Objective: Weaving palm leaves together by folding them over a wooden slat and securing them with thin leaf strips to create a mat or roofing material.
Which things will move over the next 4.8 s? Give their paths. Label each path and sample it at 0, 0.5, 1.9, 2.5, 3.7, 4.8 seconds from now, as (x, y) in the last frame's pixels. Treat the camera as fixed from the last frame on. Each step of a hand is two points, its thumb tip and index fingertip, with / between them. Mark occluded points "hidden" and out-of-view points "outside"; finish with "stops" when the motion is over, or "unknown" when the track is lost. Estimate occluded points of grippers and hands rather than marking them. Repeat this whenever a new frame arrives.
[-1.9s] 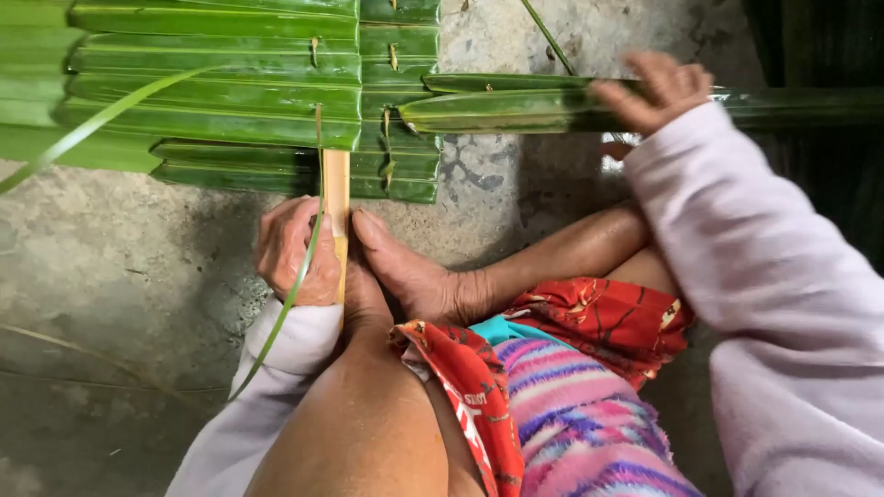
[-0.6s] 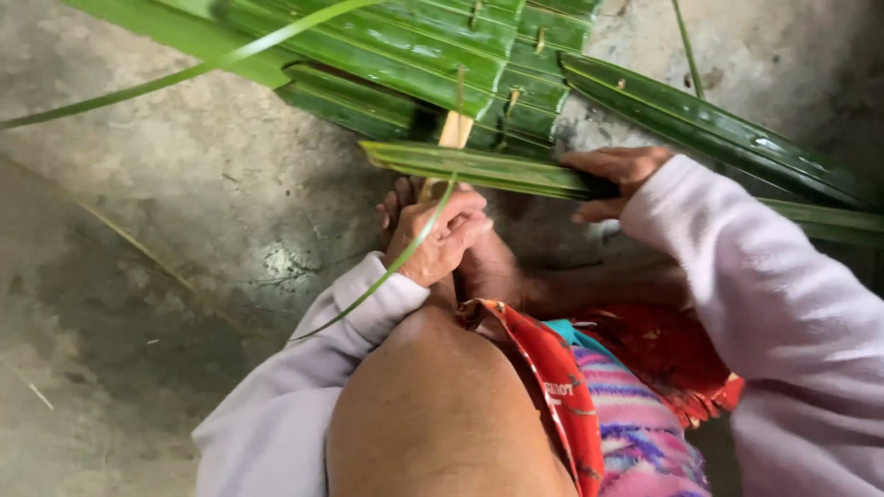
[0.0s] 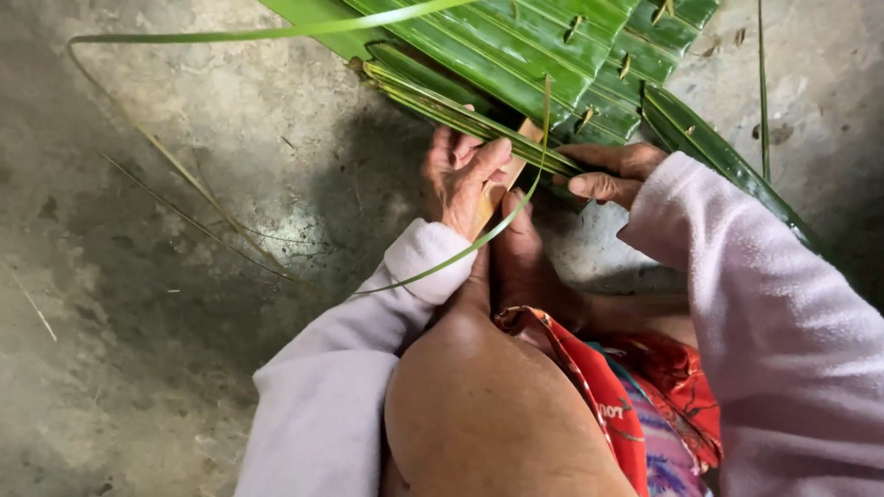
long green palm leaf: (552, 162) (561, 161) (602, 166) (604, 166) (606, 164) (597, 178)
left hand: (503, 146)/(472, 119) (490, 165)/(476, 114) (498, 156)/(489, 132) (489, 150)/(483, 133) (501, 135)/(488, 131) (475, 121)/(448, 123)
right hand: (578, 187)/(560, 153) (607, 177)/(588, 132) (669, 209)/(677, 164) (682, 183)/(687, 166) (671, 184)/(675, 164) (630, 194)/(644, 170)

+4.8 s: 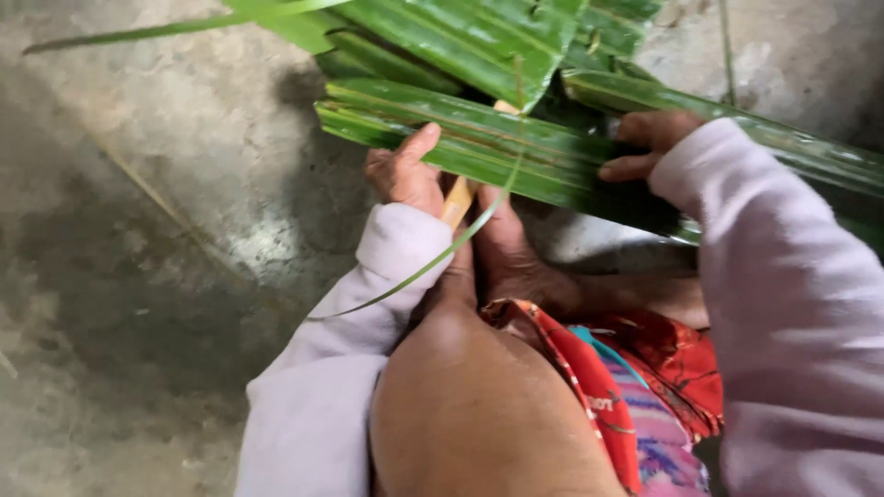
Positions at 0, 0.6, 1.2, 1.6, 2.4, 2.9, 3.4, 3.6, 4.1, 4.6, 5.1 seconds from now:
long green palm leaf: (566, 166) (618, 194) (606, 183) (587, 174) (576, 134) (585, 139) (574, 138) (564, 138) (595, 156) (610, 169) (602, 167)
folded green palm leaf: (739, 127) (794, 155) (816, 154) (804, 159) stops
dark green palm leaf: hidden hidden (804, 115) (806, 167) stops
woven palm panel on wooden slat: (477, 41) (477, 41) (477, 41) (477, 41) outside (484, 8) stops
left hand: (436, 117)/(409, 120) (429, 139)/(409, 127) (440, 134)/(414, 150) (421, 138)/(398, 117) (477, 123)/(452, 106) (456, 100)/(430, 111) (440, 93)/(423, 83) (432, 87)/(412, 87) (410, 83)/(388, 74) (425, 97)/(401, 108) (394, 93)/(368, 91)
right hand: (601, 178)/(613, 152) (658, 141)/(669, 80) (727, 177)/(744, 110) (573, 125)/(576, 97) (565, 37)/(587, 21) (565, 128)/(569, 103) (587, 146)/(593, 98) (591, 127)/(602, 103) outside/(659, 484) outside/(558, 483) (556, 307)/(564, 213)

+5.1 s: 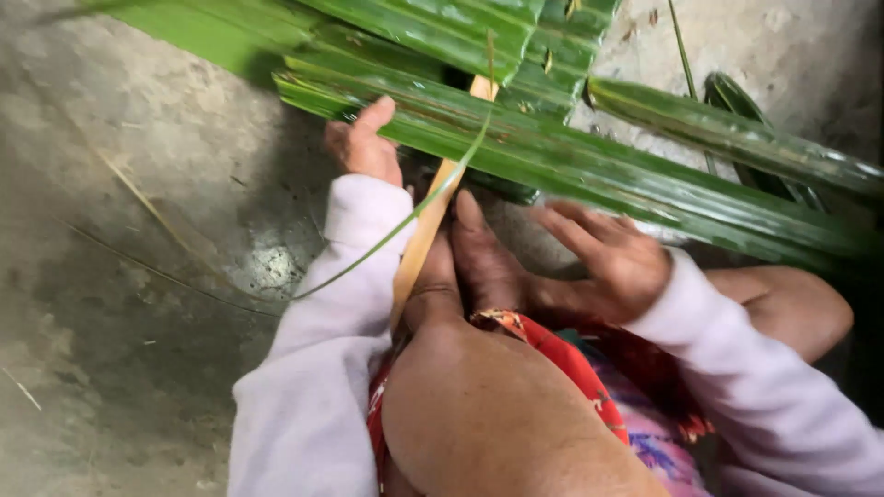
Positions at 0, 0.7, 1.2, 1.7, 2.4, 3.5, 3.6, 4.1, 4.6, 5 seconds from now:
long green palm leaf: (580, 168) (527, 151) (524, 149) (511, 128) (512, 119) (522, 136) (523, 138) (514, 142) (517, 149) (516, 139)
left hand: (379, 112)/(356, 112) (369, 103)/(336, 118) (377, 101)/(352, 103) (364, 74)/(345, 90) (372, 76)/(381, 78) (440, 99)/(436, 106) (438, 103)/(429, 119) (441, 102)/(423, 124) (443, 105)/(440, 105) (447, 105)/(445, 109)
right hand: (541, 300)/(541, 210) (552, 170)/(561, 126) (554, 169)/(570, 128) (547, 148)/(563, 102) (538, 136)/(554, 85) (516, 165)/(541, 114) (514, 168)/(539, 115) (517, 185)/(534, 127) (479, 185)/(538, 133) (467, 141)/(525, 157)

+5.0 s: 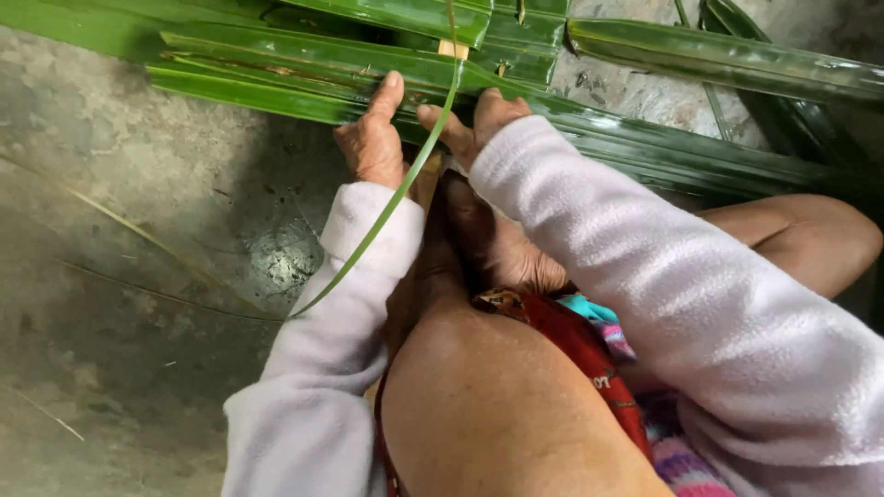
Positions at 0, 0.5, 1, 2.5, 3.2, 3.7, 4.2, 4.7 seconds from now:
long green palm leaf: (477, 104) (477, 102) (450, 98) (350, 100) (323, 99) (300, 104) (276, 112) (274, 111)
left hand: (392, 81)/(394, 86) (399, 75)/(413, 84) (389, 70)/(384, 104) (352, 147)/(417, 116) (287, 85)/(325, 74) (217, 63)/(229, 64) (240, 86)/(231, 106) (240, 88)/(237, 95)
right hand: (423, 116)/(494, 121) (420, 83)/(459, 101) (422, 77)/(437, 71) (445, 80)/(452, 72) (437, 85)/(441, 86) (445, 99)/(447, 92) (436, 108)/(443, 101) (427, 108)/(438, 103)

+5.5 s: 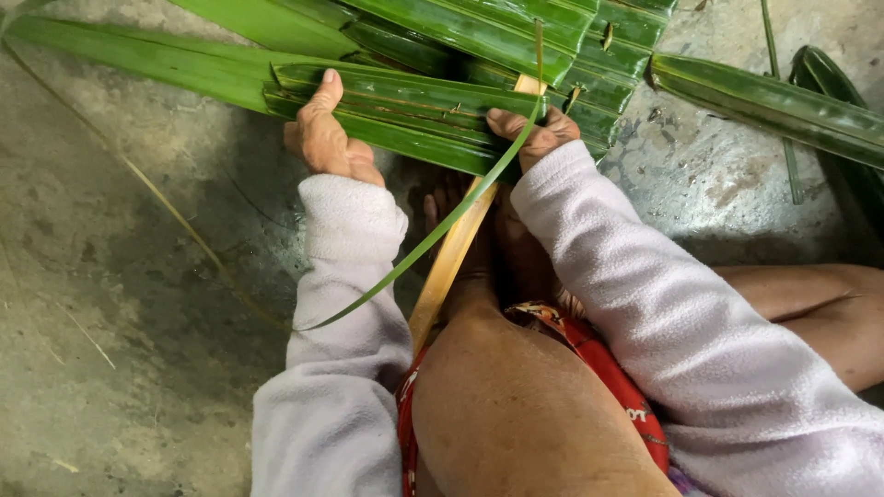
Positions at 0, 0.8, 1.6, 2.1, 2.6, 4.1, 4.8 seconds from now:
long green palm leaf: (345, 104) (333, 102) (345, 128) (342, 118) (343, 96) (353, 45) (361, 53)
left hand: (335, 79)/(313, 107) (308, 83)/(325, 83) (317, 105)/(322, 123) (316, 97)/(319, 126) (312, 75)/(317, 99) (319, 18)/(311, 35) (327, 14)/(324, 26)
right hand: (501, 118)/(511, 110) (484, 120)/(494, 113) (485, 113)/(492, 113) (491, 98)/(507, 96) (506, 114)/(530, 106) (507, 94)/(524, 92) (526, 92)/(550, 83)

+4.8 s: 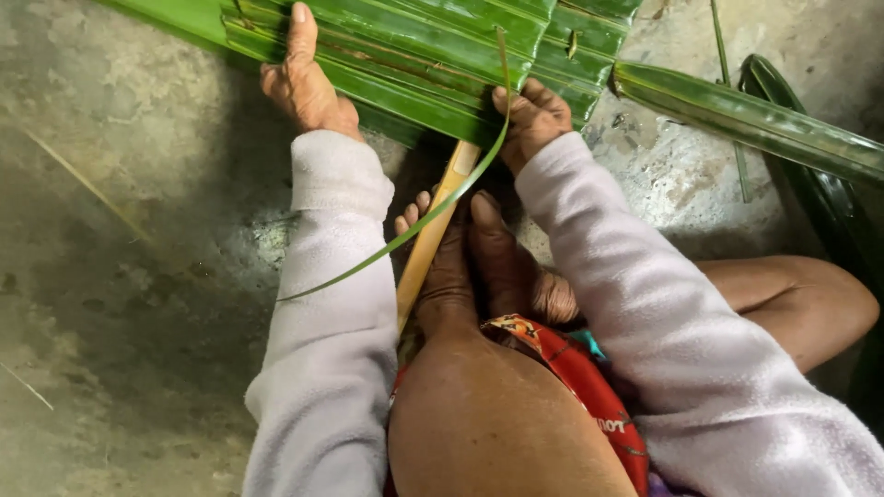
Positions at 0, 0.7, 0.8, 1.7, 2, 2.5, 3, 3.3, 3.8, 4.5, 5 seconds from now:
left hand: (293, 13)/(289, 25) (285, 19)/(285, 35) (284, 19)/(283, 34) (284, 21)/(277, 30) (303, 22)/(290, 37) (304, 26)/(283, 44) (298, 15)/(276, 61) (302, 12)/(286, 54) (307, 10)/(278, 57) (312, 19)/(305, 32) (443, 78)/(437, 75)
right hand: (505, 96)/(529, 86) (482, 132)/(539, 56) (486, 155)/(533, 60) (507, 105)/(544, 42) (513, 57)/(543, 51) (495, 52)/(524, 57) (495, 55)/(510, 58) (495, 55)/(546, 48) (500, 56)/(528, 48) (484, 65)/(506, 51) (490, 68)/(514, 52)

